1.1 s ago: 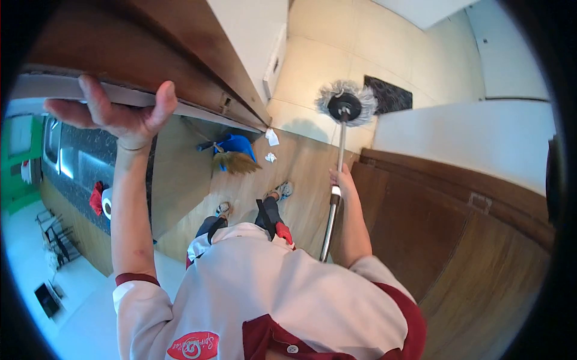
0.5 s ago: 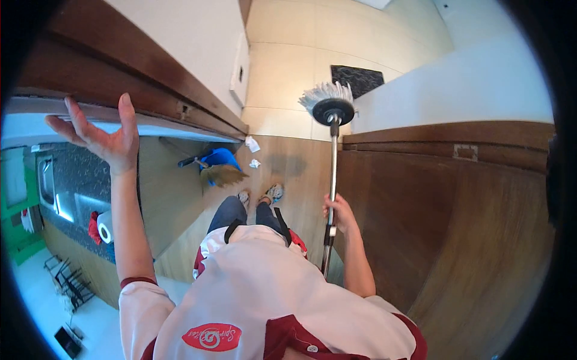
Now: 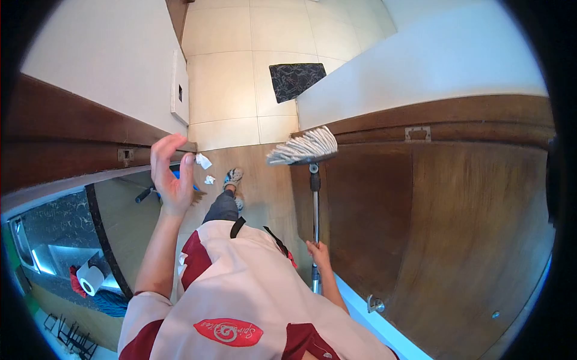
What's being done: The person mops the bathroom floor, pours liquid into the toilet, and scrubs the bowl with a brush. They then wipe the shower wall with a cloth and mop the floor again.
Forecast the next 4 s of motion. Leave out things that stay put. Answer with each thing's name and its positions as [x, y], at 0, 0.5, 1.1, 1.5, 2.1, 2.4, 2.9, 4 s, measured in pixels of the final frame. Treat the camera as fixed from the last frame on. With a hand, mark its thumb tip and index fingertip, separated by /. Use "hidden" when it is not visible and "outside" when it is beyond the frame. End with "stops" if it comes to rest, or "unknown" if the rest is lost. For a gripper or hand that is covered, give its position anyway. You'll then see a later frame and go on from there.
spin mop with metal handle and grey string head: [314, 169] [343, 173] [349, 161] [337, 150] [330, 144] [338, 143] [351, 146] [356, 150]
left hand: [189, 154]/[182, 139] [241, 111]/[241, 110] [250, 117]/[251, 114] [243, 115]/[243, 112] [250, 117]/[251, 122] [243, 118]/[244, 124] [258, 115]/[258, 119] [274, 111]/[273, 109]
right hand: [307, 241]/[311, 248] [315, 239]/[317, 245] [318, 222]/[323, 230] [317, 216]/[321, 221] [308, 214]/[314, 220] [309, 215]/[314, 221] [312, 219]/[316, 225] [314, 226]/[319, 232]

